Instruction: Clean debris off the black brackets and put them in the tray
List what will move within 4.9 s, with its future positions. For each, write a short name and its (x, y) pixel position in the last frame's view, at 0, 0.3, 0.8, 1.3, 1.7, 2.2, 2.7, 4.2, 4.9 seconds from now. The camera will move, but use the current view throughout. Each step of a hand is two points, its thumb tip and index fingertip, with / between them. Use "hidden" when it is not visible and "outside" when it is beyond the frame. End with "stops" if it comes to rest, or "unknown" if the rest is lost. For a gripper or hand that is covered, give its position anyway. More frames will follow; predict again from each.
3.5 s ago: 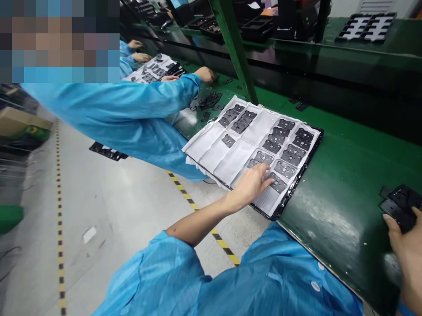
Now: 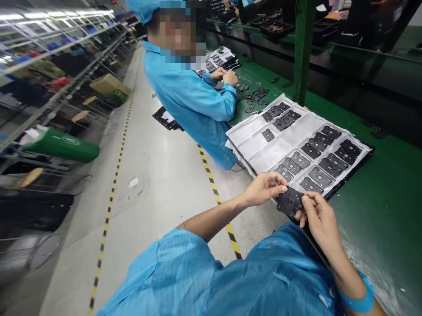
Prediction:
black bracket: (287, 201) (279, 181) (275, 188) (271, 185) (268, 182) stops
black bracket: (294, 201) (301, 202) (298, 199) (298, 199) (302, 198) (306, 196) (302, 192) stops
black bracket: hidden hidden hidden hidden hidden outside (410, 256) outside outside
left hand: (294, 192)/(287, 189) (282, 174)/(278, 174) (280, 185)/(281, 187) (295, 203)/(298, 193) (300, 196)/(303, 191) (307, 197)/(312, 196) (362, 265)/(367, 250) outside outside
right hand: (301, 196)/(299, 199) (307, 200)/(305, 200) (302, 199)/(302, 198) (304, 197)/(302, 195) (311, 201)/(304, 194) outside (415, 253)/(416, 250) outside outside

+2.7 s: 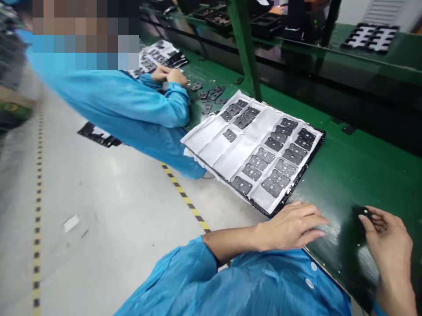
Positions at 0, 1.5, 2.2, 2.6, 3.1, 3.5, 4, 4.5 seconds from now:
black bracket: (361, 216) (389, 250) (399, 256) (393, 250) (394, 250) (385, 246) (380, 241) (377, 237)
left hand: (326, 237)/(329, 223) (380, 247)/(375, 247) (390, 254)/(385, 255) (385, 249)/(381, 248) (385, 248)/(380, 249) (377, 244)/(373, 245) (372, 239)/(369, 241) (370, 234)/(367, 238)
right hand: (364, 213)/(366, 209) (397, 255)/(377, 244) (407, 258)/(386, 250) (403, 255)/(382, 246) (401, 251)/(382, 245) (390, 249)/(376, 244) (389, 244)/(369, 239) (387, 242)/(367, 233)

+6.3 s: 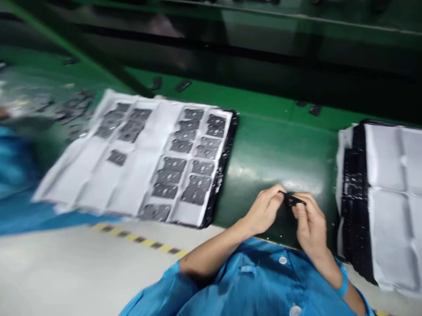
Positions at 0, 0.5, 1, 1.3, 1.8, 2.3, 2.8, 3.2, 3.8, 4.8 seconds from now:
black bracket: (293, 199) (288, 196) (291, 194) (286, 193) stops
left hand: (279, 195)/(278, 206) (283, 195)/(279, 204) (280, 198)/(282, 203) (273, 191)/(275, 201) (273, 188)/(275, 200) (272, 191)/(276, 201) (273, 188)/(274, 200) (273, 191)/(274, 200) (275, 197)/(278, 200) (276, 191)/(279, 197)
right hand: (296, 203)/(286, 202) (303, 202)/(287, 201) (300, 198)/(292, 201) (295, 200)/(289, 195) (293, 202)/(290, 195) (294, 203)/(289, 196) (293, 203)/(290, 196) (292, 203)/(289, 196) (295, 201)/(293, 195) (293, 200)/(290, 198)

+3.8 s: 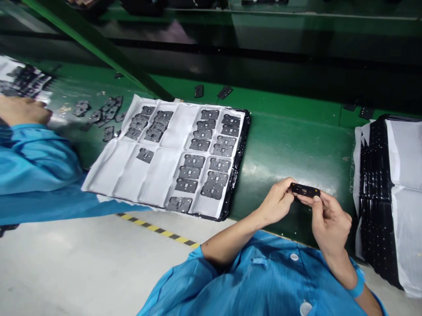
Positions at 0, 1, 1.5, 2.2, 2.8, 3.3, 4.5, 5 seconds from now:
black bracket: (305, 190) (305, 192) (304, 194) (300, 197) (303, 204) (303, 203) (304, 208) (308, 205)
left hand: (292, 193)/(295, 196) (295, 187)/(297, 193) (296, 187)/(300, 196) (289, 187)/(294, 199) (294, 194)/(301, 207) (293, 194)/(301, 207) (294, 195)/(299, 205) (296, 196)/(298, 203)
right hand: (313, 199)/(310, 192) (311, 197)/(308, 195) (310, 198)/(307, 196) (307, 203)/(305, 189) (312, 201)/(306, 197) (314, 202)/(305, 198) (310, 200)/(303, 198) (313, 199)/(307, 199)

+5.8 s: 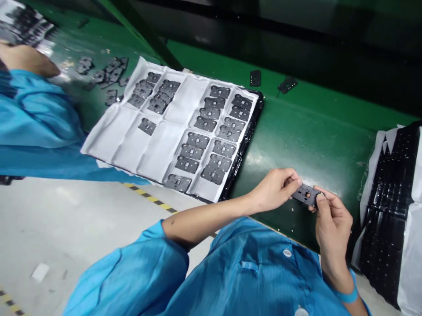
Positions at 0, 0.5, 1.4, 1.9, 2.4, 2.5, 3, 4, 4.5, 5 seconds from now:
black bracket: (306, 194) (297, 155) (290, 134) stops
black bracket: hidden hidden hidden hidden hidden hidden (348, 168) hidden hidden (341, 179)
black bracket: (255, 78) (255, 78) (255, 78) (255, 78) (255, 78) (255, 78) (255, 78) (255, 78) (255, 78) (294, 92)
left hand: (302, 182)/(298, 189) (292, 143)/(290, 151) unknown
right hand: (317, 195)/(314, 189) (304, 196)/(304, 187) unknown

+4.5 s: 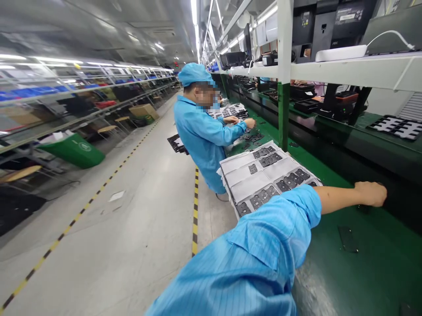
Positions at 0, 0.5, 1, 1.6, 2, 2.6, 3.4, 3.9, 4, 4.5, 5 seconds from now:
black bracket: (363, 207) (360, 208) (378, 237) (409, 286) stops
black bracket: hidden hidden hidden outside outside outside outside outside (361, 315) outside outside
left hand: (380, 205)/(383, 201) (365, 218)/(363, 207) (411, 287)/outside outside outside/(329, 311) outside outside (350, 311)/outside (349, 312)/outside (347, 313)/outside (349, 314)/outside

